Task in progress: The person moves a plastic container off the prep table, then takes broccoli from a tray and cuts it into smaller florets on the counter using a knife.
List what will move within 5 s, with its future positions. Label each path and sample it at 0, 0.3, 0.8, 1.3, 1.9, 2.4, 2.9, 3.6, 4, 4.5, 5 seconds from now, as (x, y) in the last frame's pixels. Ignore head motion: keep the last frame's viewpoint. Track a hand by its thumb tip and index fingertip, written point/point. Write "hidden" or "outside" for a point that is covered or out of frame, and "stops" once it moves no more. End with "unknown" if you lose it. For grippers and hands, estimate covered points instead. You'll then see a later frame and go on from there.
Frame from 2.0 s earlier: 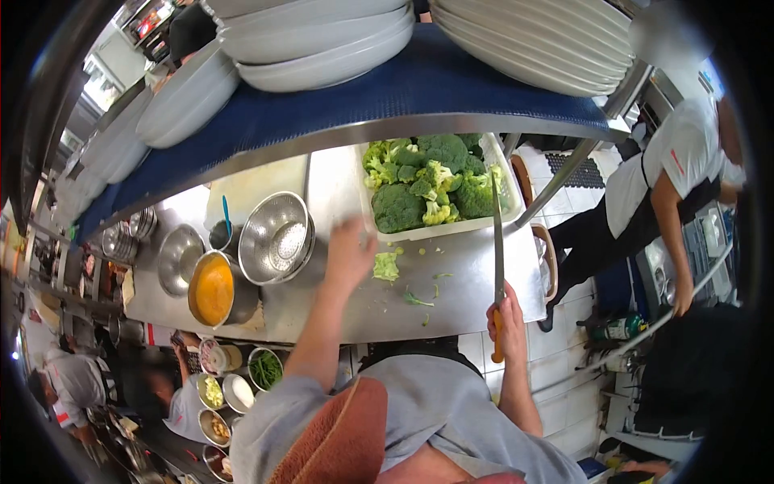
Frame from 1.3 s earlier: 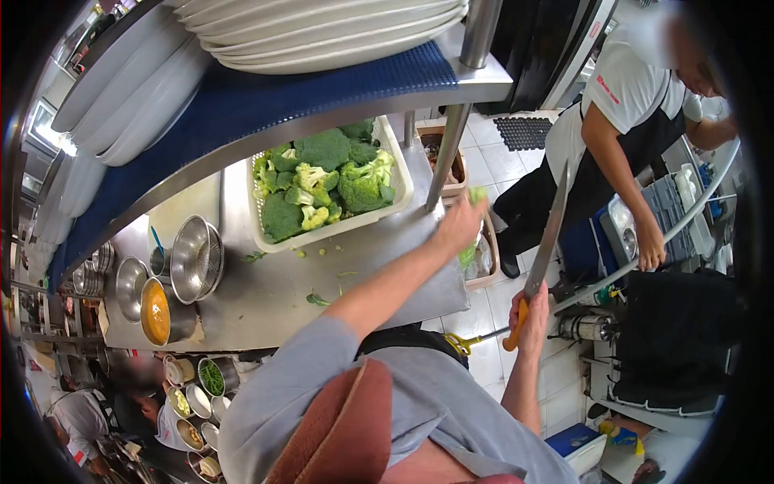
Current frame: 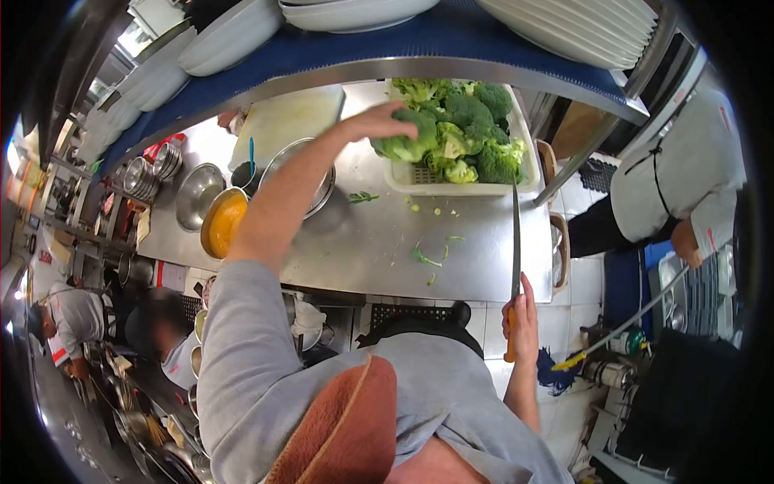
long knife with orange handle: (516, 269) (503, 270) (454, 235) (401, 215) (410, 194) (408, 213) (394, 197) (399, 208) (383, 214) (388, 228) (396, 222)
head of broccoli: (405, 136) (362, 146) (375, 232) (388, 234) (375, 233) (386, 231) (392, 228) (385, 229) (385, 238) stops
left hand: (415, 137)/(409, 115) (332, 138)/(351, 135) (367, 237)/(358, 215) (400, 254)/(362, 222) (378, 254)/(343, 220) (392, 253)/(361, 216) (389, 240)/(362, 210) (385, 248)/(362, 220) (392, 261)/(367, 241) stops
right hand: (520, 292)/(523, 274) (489, 301)/(508, 276) (467, 264)/(475, 260) (420, 245)/(421, 240) (426, 218)/(428, 214) (422, 245)/(425, 240) (414, 230)/(414, 219) (416, 239)/(417, 231) (406, 249)/(403, 239) (412, 253)/(410, 241) (411, 249)/(410, 241)

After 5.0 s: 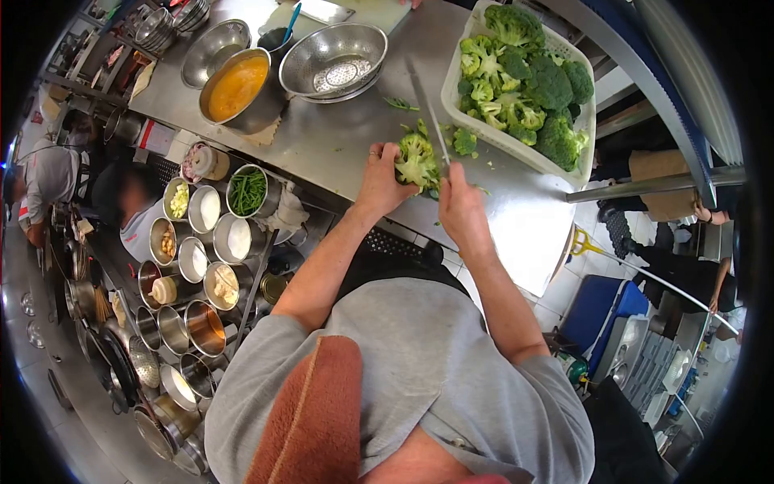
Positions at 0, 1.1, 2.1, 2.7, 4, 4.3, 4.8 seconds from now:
long knife with orange handle: (441, 145) (469, 152) (449, 142) (428, 157) (416, 140) (420, 124) (413, 144)
head of broccoli: (417, 162) (423, 159) (424, 162) (422, 168) (391, 149) stops
left hand: (413, 188)/(398, 156) (417, 179)/(419, 131) (425, 187)/(408, 134) (427, 197)/(413, 143) (407, 166)/(372, 144) (406, 165)/(373, 146) (408, 165)/(378, 141)
right hand: (445, 182)/(448, 173) (466, 190)/(473, 181) (451, 185)/(457, 172) (443, 188)/(446, 175) (421, 182)/(425, 171) (423, 173)/(428, 165) (418, 173)/(423, 167)

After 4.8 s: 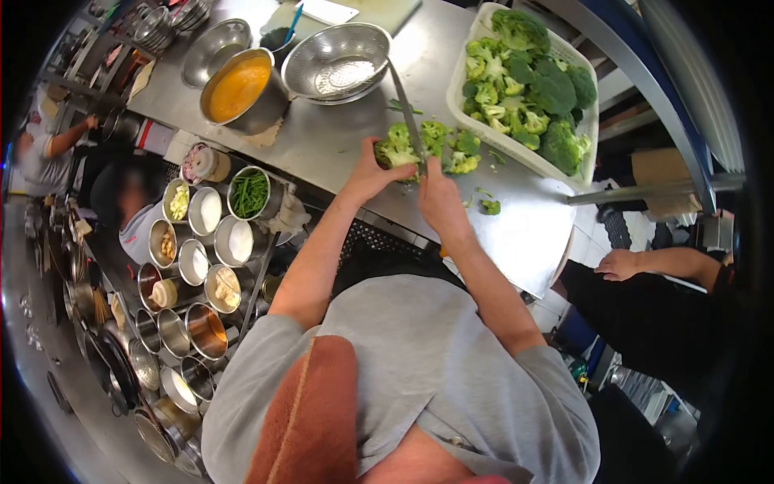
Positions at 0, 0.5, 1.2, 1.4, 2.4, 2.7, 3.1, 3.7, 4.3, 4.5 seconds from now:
long knife with orange handle: (418, 148) (453, 139) (429, 153) (476, 136) (430, 150) (422, 156) (445, 137) (443, 128) (453, 141) (442, 143)
head of broccoli: (398, 149) (409, 151) (414, 161) (410, 157) (409, 159) (408, 161) (417, 161) (401, 154) (402, 140) (394, 142)
left hand: (414, 168)/(382, 143) (402, 178)/(393, 124) (419, 177)/(414, 135) (410, 179)/(410, 130) (422, 183)/(400, 143) (422, 186)/(400, 141) (425, 189)/(402, 142) (406, 142)/(389, 128) (384, 126)/(396, 125) (373, 131)/(391, 127)
right hand: (424, 177)/(428, 171) (453, 177)/(459, 170) (437, 178)/(441, 172) (472, 171)/(478, 165) (439, 181)/(443, 172) (434, 183)/(437, 176) (451, 169)/(458, 161) (444, 164)/(450, 152) (450, 180)/(459, 173) (442, 179)/(450, 171)

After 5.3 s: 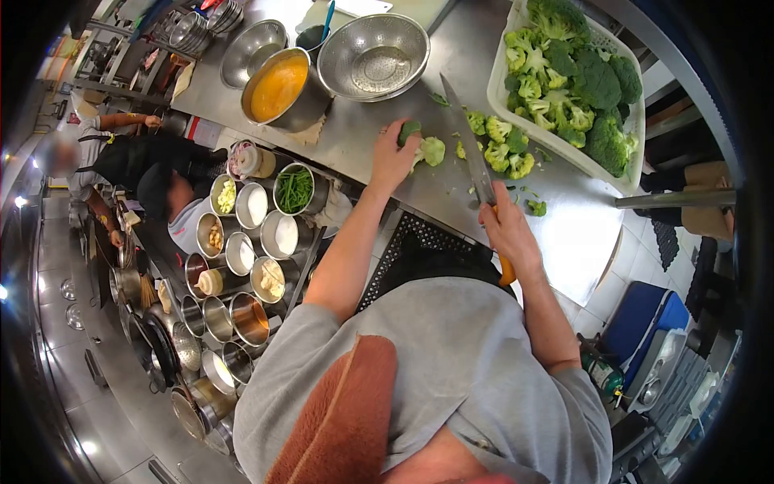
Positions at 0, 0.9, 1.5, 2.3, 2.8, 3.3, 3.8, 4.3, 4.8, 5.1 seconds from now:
long knife with orange handle: (480, 177) (442, 181) (454, 203) (452, 184) (457, 183) (447, 169) (508, 180) (494, 180) (488, 198) (491, 198)
head of broccoli: (418, 145) (405, 166) (407, 167) (411, 162) (415, 159) (408, 167) (421, 144) (432, 149) (441, 146) (450, 149)
left hand: (420, 137)/(404, 119) (410, 156)/(398, 150) (412, 158)/(399, 150) (423, 157)/(407, 149) (429, 158)/(412, 146) (412, 154)/(401, 145) (394, 140)/(394, 125) (416, 159)/(408, 146) (418, 148)/(412, 141) (392, 122)/(389, 120)
right hand: (484, 207)/(490, 190) (465, 223)/(467, 206) (482, 257)/(484, 240) (476, 222)/(473, 211) (488, 223)/(480, 203) (474, 200)/(469, 182) (517, 217)/(520, 209) (503, 210)/(507, 206) (500, 227)/(503, 217) (505, 226)/(507, 214)

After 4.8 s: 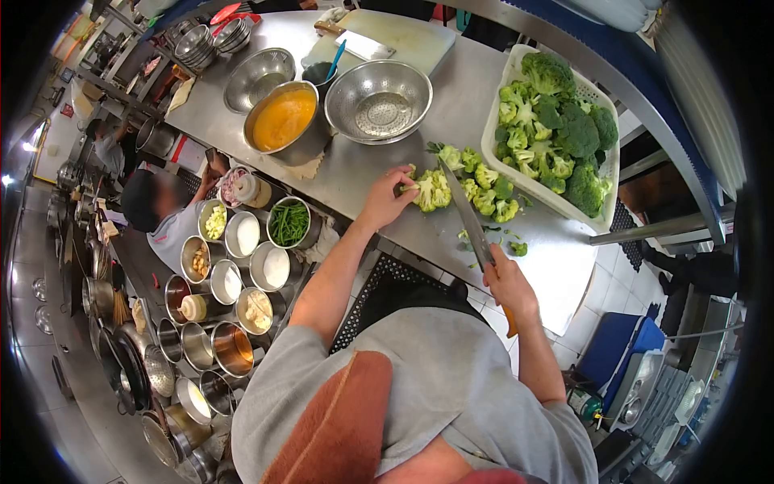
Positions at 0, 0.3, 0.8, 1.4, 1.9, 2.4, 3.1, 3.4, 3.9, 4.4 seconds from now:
long knife with orange handle: (478, 240) (481, 239) (500, 252) (494, 247) (500, 246) (472, 243) (448, 234) (444, 231) (464, 233) (463, 234)
head of broccoli: (431, 190) (439, 193) (439, 193) (419, 192) (408, 185) (414, 197) (413, 201) (413, 201) (416, 198) (408, 195)
left hand: (414, 191)/(408, 184) (393, 166)/(390, 163) (502, 124)/(493, 116) (430, 212)/(419, 179) (409, 201)/(405, 169) (416, 207)/(408, 192) (412, 214)/(404, 199) (413, 215)/(409, 197) (412, 215)/(412, 194) (411, 208)/(394, 193)
right hand: (488, 266)/(490, 257) (493, 265)/(495, 254) (508, 280)/(513, 267) (502, 270)/(505, 264) (508, 276)/(510, 268) (484, 267)/(487, 256) (459, 263)/(459, 249) (461, 262)/(461, 249) (474, 260)/(476, 246) (474, 265)/(476, 251)

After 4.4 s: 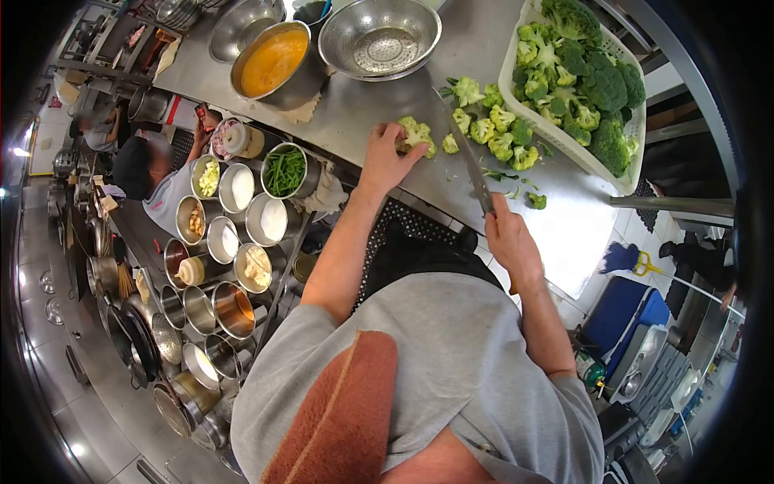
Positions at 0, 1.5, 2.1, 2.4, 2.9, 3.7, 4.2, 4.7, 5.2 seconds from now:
long knife with orange handle: (478, 181) (469, 189) (463, 184) (455, 173) (459, 175) (457, 187) (472, 180) (503, 190) (551, 228)
head of broccoli: (415, 137) (435, 147) (433, 148) (432, 147) (432, 158) (435, 159) (406, 149) (436, 158) hidden
left hand: (419, 151)/(399, 134) (431, 159)/(425, 139) (428, 160)/(425, 141) (426, 161)/(422, 143) (437, 170)/(429, 153) (437, 169)/(427, 156) (403, 149)/(404, 137) (447, 176)/(444, 151) (499, 84)/(476, 49)
right hand: (490, 217)/(493, 201) (489, 227)/(488, 211) (487, 221)/(486, 209) (469, 200)/(468, 186) (474, 208)/(475, 194) (475, 223)/(475, 206) (486, 211)/(490, 198) (500, 220)/(514, 194) (529, 254)/(548, 238)

